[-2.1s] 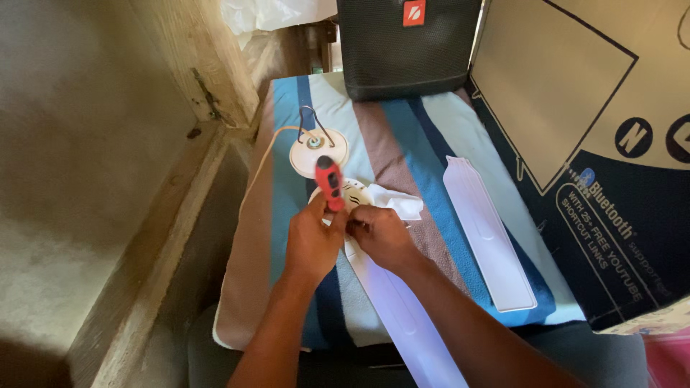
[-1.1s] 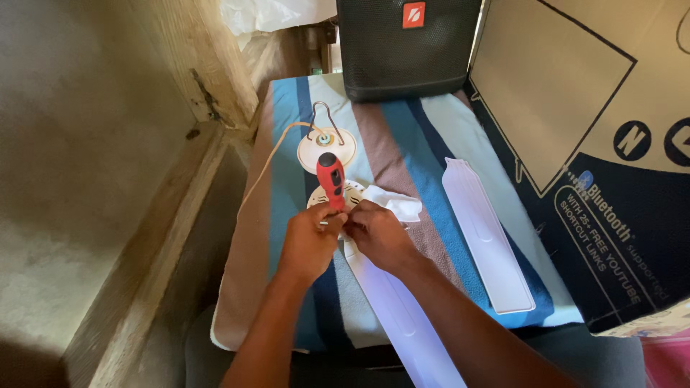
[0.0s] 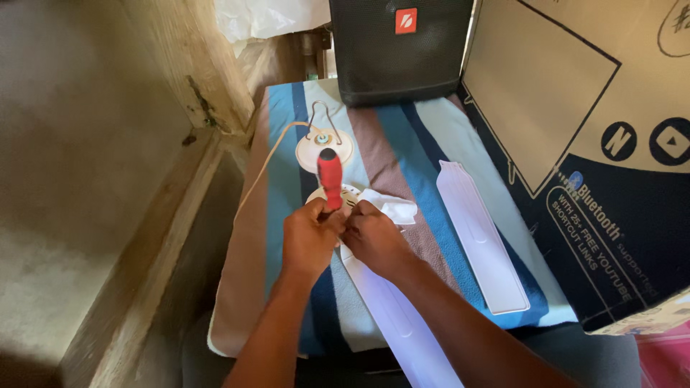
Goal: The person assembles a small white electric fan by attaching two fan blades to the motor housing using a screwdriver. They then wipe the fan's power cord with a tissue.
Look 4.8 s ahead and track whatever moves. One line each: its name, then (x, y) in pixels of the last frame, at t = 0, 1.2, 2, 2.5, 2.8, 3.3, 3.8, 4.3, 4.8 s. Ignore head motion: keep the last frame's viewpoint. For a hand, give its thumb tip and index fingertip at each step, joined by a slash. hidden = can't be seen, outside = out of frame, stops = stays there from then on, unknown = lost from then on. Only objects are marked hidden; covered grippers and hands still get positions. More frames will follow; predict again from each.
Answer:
red and black screwdriver: (332, 192) (312, 200) (319, 197) (323, 191) (332, 184) (336, 184) (324, 186) (333, 185) (349, 183)
small white fan motor body with hook and cord: (329, 176) (329, 180) (326, 178) (331, 173) (337, 172) (308, 150) stops
left hand: (345, 211)/(340, 216) (338, 212)/(332, 215) (340, 210)/(333, 216) (346, 201)/(339, 205) (356, 197)/(349, 203) (359, 193)/(358, 193) (344, 196)/(344, 193) (350, 196)/(347, 197) (360, 198)/(352, 192)
right hand: (343, 234)/(346, 229) (340, 239)/(344, 232) (341, 235)/(339, 228) (350, 230)/(346, 220) (353, 235)/(358, 224) (445, 199)/(441, 197) (409, 221)/(410, 221) (361, 229)/(359, 219) (357, 228)/(357, 222)

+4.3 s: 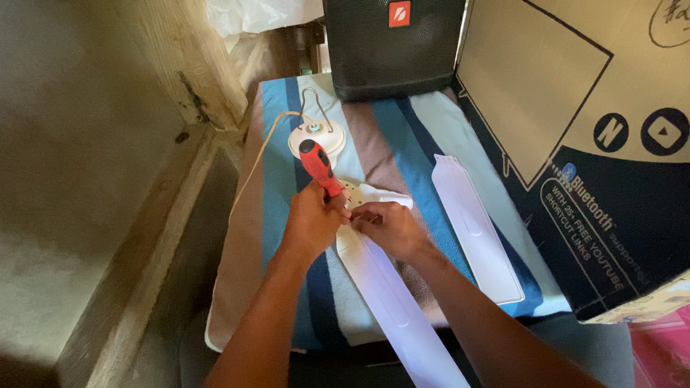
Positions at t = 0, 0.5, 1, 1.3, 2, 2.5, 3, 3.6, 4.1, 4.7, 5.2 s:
red and black screwdriver: (328, 181) (343, 178) (343, 161) (339, 152) (344, 159) (349, 170) (339, 164) (336, 163) (346, 165) (354, 163) (357, 159)
left hand: (345, 192)/(342, 193) (355, 193)/(347, 187) (357, 161)/(332, 132) (352, 151)/(339, 130) (362, 151)/(339, 149) (355, 144)/(350, 123) (363, 153)/(339, 135) (362, 155)/(329, 144) (365, 158)/(346, 144) (371, 162)/(340, 152) (371, 158)/(353, 145)

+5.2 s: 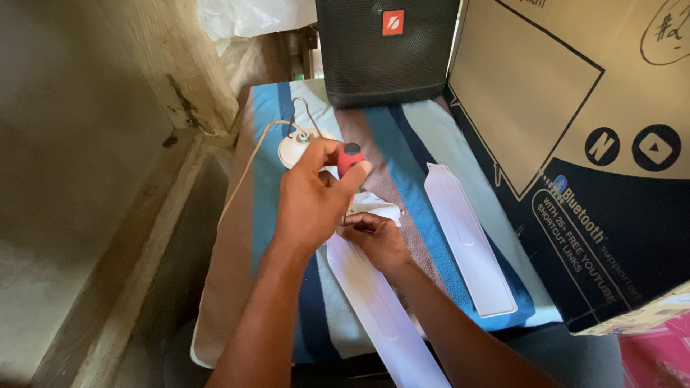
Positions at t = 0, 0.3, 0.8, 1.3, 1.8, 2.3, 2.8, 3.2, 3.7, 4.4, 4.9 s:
left hand: (363, 167)/(345, 153) (362, 165)/(336, 144) (368, 162)/(333, 154) (368, 164)/(336, 152) (363, 162)/(350, 145) (351, 158)/(346, 141) (349, 160)/(347, 139) (357, 163)/(338, 133) (361, 168)/(337, 141) (352, 161)/(349, 128) (358, 160)/(344, 138)

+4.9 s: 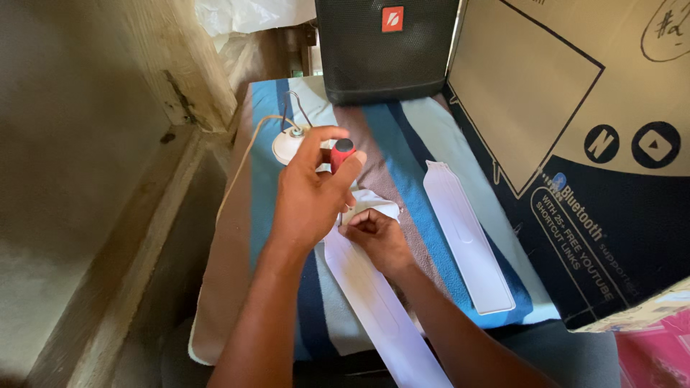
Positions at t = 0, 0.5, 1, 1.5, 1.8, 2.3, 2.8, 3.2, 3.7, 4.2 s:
red and black screwdriver: (341, 162) (341, 162) (337, 173) (331, 183) (330, 184) (323, 213) (316, 255) (328, 256) (290, 279) (290, 279)
small white fan motor body with hook and cord: (288, 151) (288, 151) (267, 179) (262, 182) (261, 178) (293, 185) stops
white plastic fan blade: (378, 311) (377, 310) (384, 311) (390, 309) (401, 303) (406, 290) (387, 284) (408, 272) (386, 245) (372, 239)
left hand: (359, 158)/(345, 136) (342, 147)/(342, 138) (350, 152)/(340, 141) (340, 156)/(336, 149) (329, 155)/(329, 150) (311, 224)/(296, 224) (302, 278)/(293, 258) (317, 278)/(313, 254) (366, 240)/(356, 231) (362, 235)/(355, 229)
right hand: (344, 231)/(349, 229) (343, 230)/(340, 225) (342, 232)/(339, 224) (347, 230)/(345, 222) (362, 220)/(358, 214) (393, 198)/(391, 189) (418, 195)/(417, 190) (443, 184)/(440, 178) (448, 174)/(452, 166) (432, 174)/(432, 173)

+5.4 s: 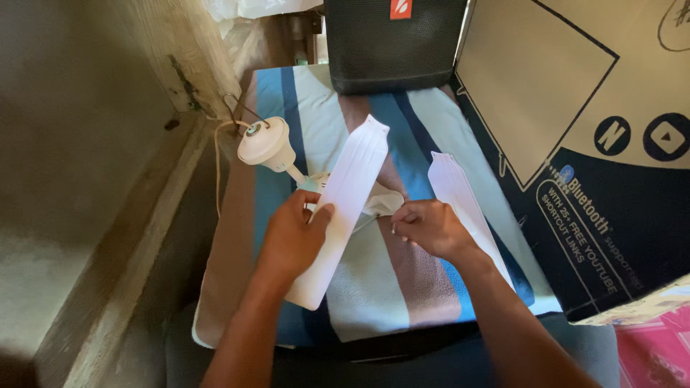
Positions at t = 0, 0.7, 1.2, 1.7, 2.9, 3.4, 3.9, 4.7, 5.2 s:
red and black screwdriver: (325, 250) (325, 250) (325, 250) (325, 250) (325, 250) (325, 250) (325, 250) (325, 244) (299, 252)
white plastic fan blade: (343, 205) (371, 245) (385, 230) (435, 221) (424, 180) (435, 161) (444, 146) stops
white plastic fan blade: (466, 213) (466, 213) (466, 213) (495, 243) (435, 180) (440, 161) (447, 146) (443, 150) (443, 150)
left hand: (330, 206)/(324, 205) (360, 246)/(351, 234) (368, 221)/(366, 219) (421, 233)/(425, 231) (416, 214)/(416, 218) (416, 200)/(415, 192) (410, 199)/(405, 187) (308, 237)/(300, 223) (289, 269)/(288, 258)
right hand: (398, 228)/(395, 223) (430, 192)/(433, 190) (473, 188)/(476, 184) (468, 200)/(493, 217) (440, 210)/(431, 212) (455, 191)/(451, 191) (463, 176)/(486, 165) (350, 225)/(356, 209) (392, 205)/(398, 196)

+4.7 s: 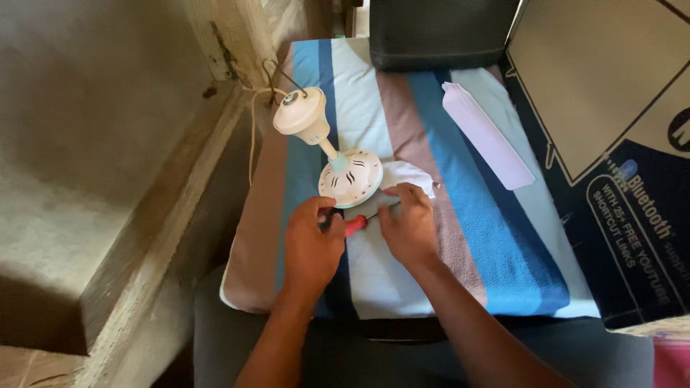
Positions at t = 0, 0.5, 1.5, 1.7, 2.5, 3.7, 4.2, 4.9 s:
red and black screwdriver: (355, 224) (328, 230) (374, 182) (363, 188) (371, 214) (368, 225) stops
crumpled white tissue: (408, 177) (408, 179) (394, 225) (363, 221) stops
small metal screws: hidden hidden hidden (434, 199) (434, 199) (445, 207) (459, 202) hidden
left hand: (339, 215)/(331, 200) (318, 246)/(318, 235) (384, 196)/(373, 191) (368, 208)/(355, 200) (383, 222)/(371, 201) (431, 202)/(435, 197) (449, 198)/(447, 197) (487, 188)/(493, 184)
right hand: (382, 207)/(389, 190) (427, 189)/(434, 180) (407, 202)/(398, 194) (420, 204)/(460, 154) (446, 219)/(452, 181) (443, 210)/(437, 204) (454, 200)/(460, 197) (502, 180)/(507, 178)

